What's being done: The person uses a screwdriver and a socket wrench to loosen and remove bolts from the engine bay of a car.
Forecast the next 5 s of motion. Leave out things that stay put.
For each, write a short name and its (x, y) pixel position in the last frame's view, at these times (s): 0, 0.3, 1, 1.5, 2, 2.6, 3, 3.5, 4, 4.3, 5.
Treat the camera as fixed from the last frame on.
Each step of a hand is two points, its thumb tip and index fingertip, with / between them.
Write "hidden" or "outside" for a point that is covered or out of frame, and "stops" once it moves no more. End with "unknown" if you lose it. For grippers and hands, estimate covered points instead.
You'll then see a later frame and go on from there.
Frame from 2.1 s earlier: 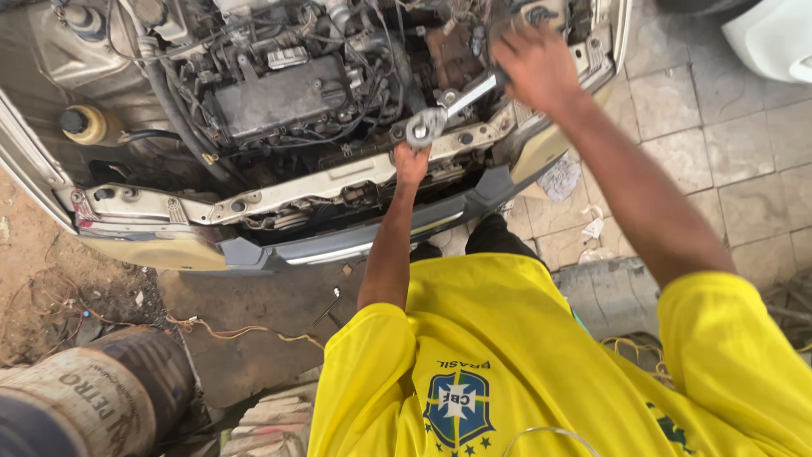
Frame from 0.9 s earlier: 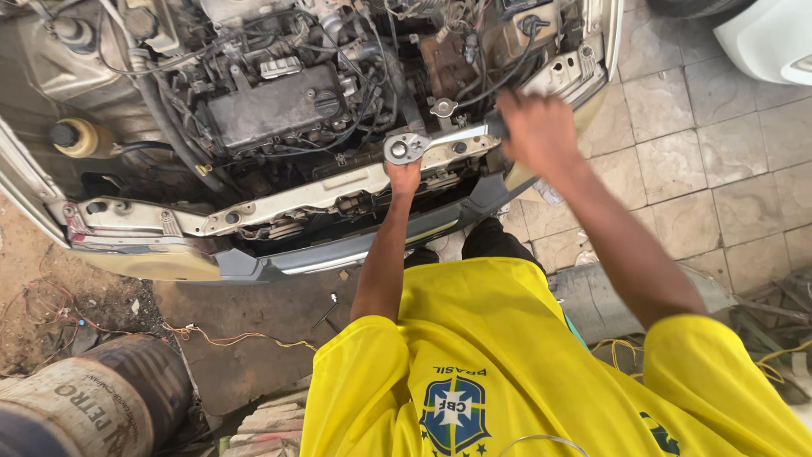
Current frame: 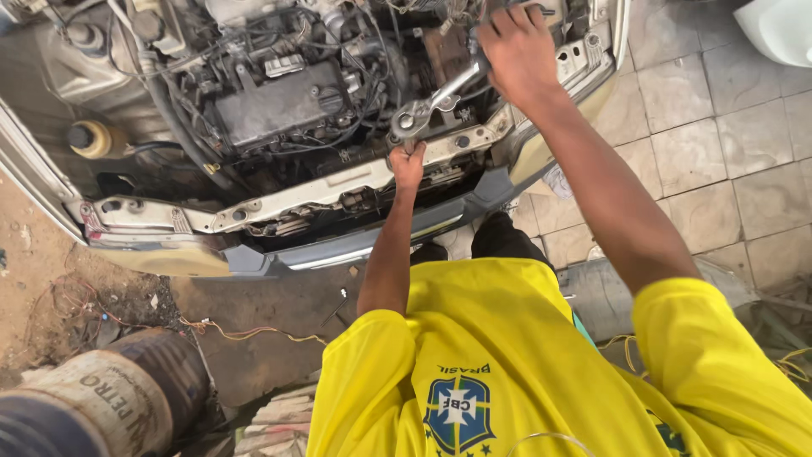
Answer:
chrome ratchet socket wrench with black grip: (454, 86) (452, 174) (442, 103) (443, 161) (455, 74) (436, 194) (467, 101) (445, 164) (463, 153) (450, 89) (433, 193)
right hand: (498, 71)/(488, 41) (483, 221)/(492, 190) (495, 88)/(489, 48) (474, 223)/(480, 184) (501, 51)/(480, 31) (464, 246)/(472, 218) (510, 69)/(488, 59) (499, 194)/(499, 171) (525, 177)/(510, 157) (494, 60)/(477, 46) (471, 242)/(474, 216)

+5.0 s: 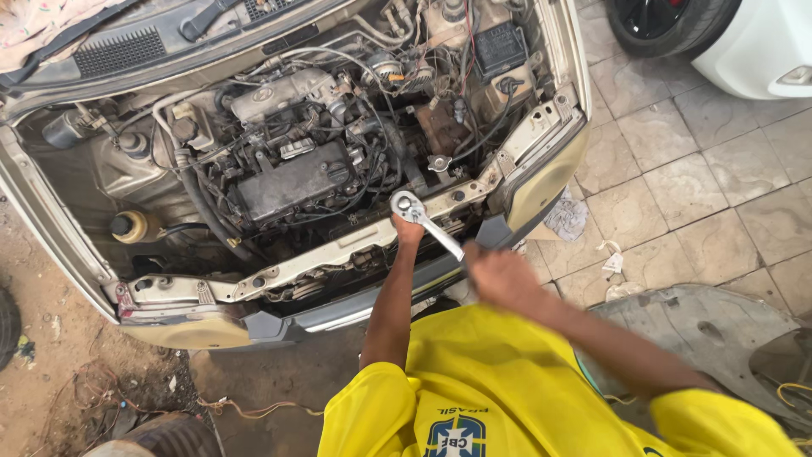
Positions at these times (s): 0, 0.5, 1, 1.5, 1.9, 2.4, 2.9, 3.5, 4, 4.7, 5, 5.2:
chrome ratchet socket wrench with black grip: (440, 236) (457, 148) (446, 234) (462, 154) (442, 190) (455, 214) (435, 169) (458, 206) (440, 174) (456, 185) (453, 163) (463, 196)
left hand: (424, 200)/(417, 193) (427, 199)/(422, 207) (428, 196)/(425, 194) (430, 197)/(425, 206) (425, 204)/(419, 197) (428, 208)/(423, 202) (422, 210)/(419, 209) (425, 213)/(422, 211) (422, 213)/(418, 214) (424, 212)/(421, 213) (427, 213)/(425, 210) (432, 216)/(424, 206)
right hand: (477, 277)/(478, 251) (499, 118)/(485, 105) (465, 297)/(477, 258) (503, 133)/(489, 111) (504, 182)/(494, 159) (518, 242)/(512, 217) (488, 134)/(481, 118) (531, 215)/(518, 207) (507, 143)/(491, 132) (523, 181)/(519, 174) (498, 135)/(486, 125) (515, 188)/(512, 168)

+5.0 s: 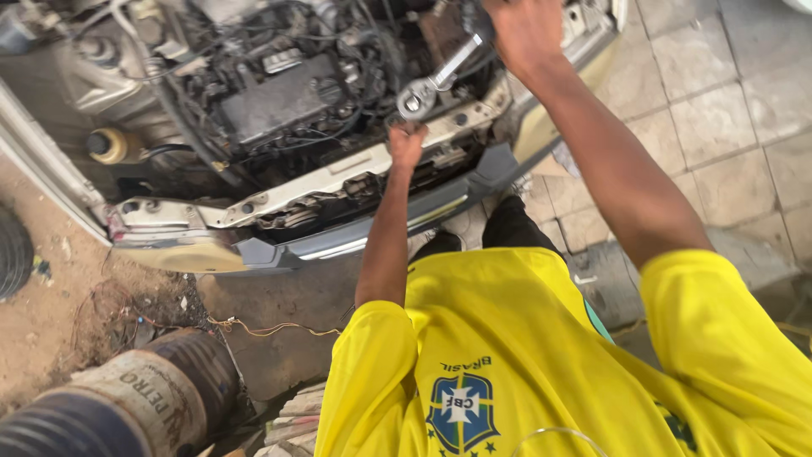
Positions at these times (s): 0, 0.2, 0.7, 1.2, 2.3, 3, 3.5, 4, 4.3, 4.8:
chrome ratchet socket wrench with black grip: (454, 63) (463, 106) (441, 163) (454, 45) (463, 92) (421, 163) (453, 127) (446, 76) (455, 137) (445, 137)
left hand: (424, 125)/(421, 121) (428, 128)/(420, 116) (424, 124)/(417, 113) (427, 123)/(424, 126) (420, 124)/(418, 121) (416, 120)/(405, 114) (420, 130)/(417, 134) (418, 133)/(414, 135) (419, 135)/(415, 132) (417, 143)/(413, 132)
right hand: (509, 26)/(495, 11) (522, 99)/(520, 72) (465, 214)/(484, 199) (517, 27)/(502, 14) (533, 71)/(515, 68) (441, 232)/(457, 193) (522, 152)/(498, 123) (518, 64)/(496, 37) (503, 186)/(514, 152) (498, 181)/(510, 158)

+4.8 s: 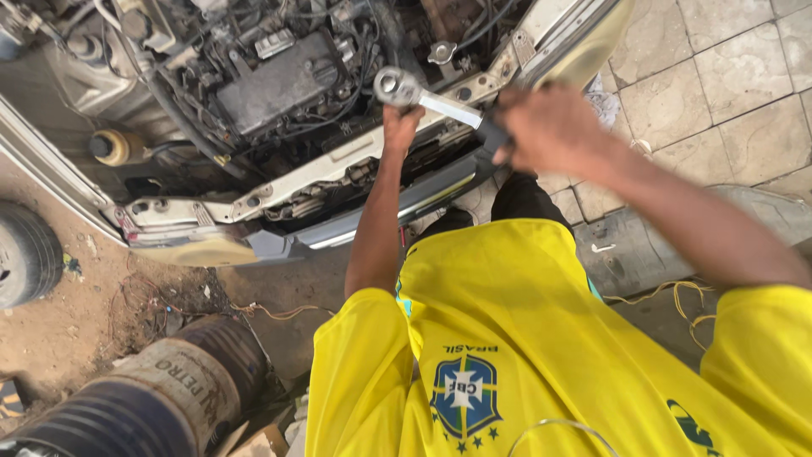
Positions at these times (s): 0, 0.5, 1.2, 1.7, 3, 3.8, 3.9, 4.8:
chrome ratchet socket wrench with black grip: (449, 108) (432, 42) (500, 133) (489, 76) (474, 111) (451, 113) (449, 111) (431, 10)
left hand: (421, 114)/(417, 102) (420, 105)/(416, 107) (427, 138)/(434, 118) (436, 127)/(428, 123) (427, 129)/(424, 119) (422, 125)/(417, 116) (425, 120)/(421, 115) (420, 94)/(423, 104)
right hand: (505, 156)/(517, 130) (461, 17)/outside (536, 118)/(545, 119) (521, 60)/(531, 49) (498, 159)/(519, 150) (494, 147)/(478, 113) (498, 139)/(469, 110) outside

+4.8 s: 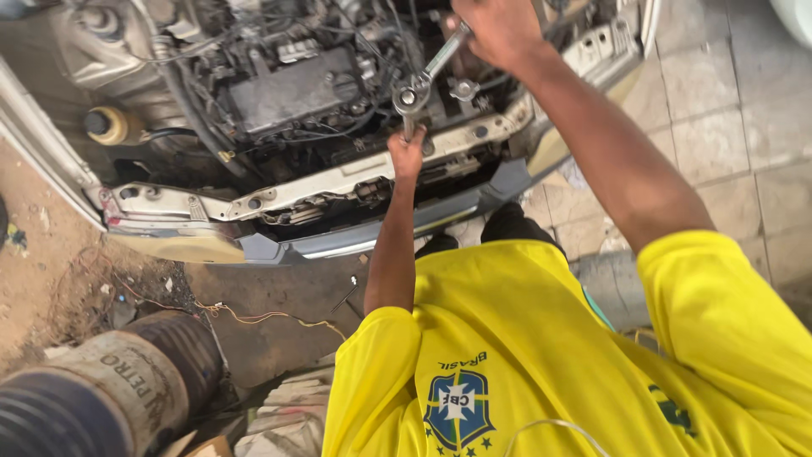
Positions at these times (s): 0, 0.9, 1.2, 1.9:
chrome ratchet socket wrench with black grip: (443, 55) (438, 126) (426, 82) (451, 150)
left hand: (421, 127)/(423, 136) (415, 139)/(409, 132) (416, 133)/(406, 121) (411, 122)/(410, 129)
right hand: (465, 31)/(461, 13) (502, 86)/(487, 76) (476, 53)/(463, 21) (515, 185)/(514, 156)

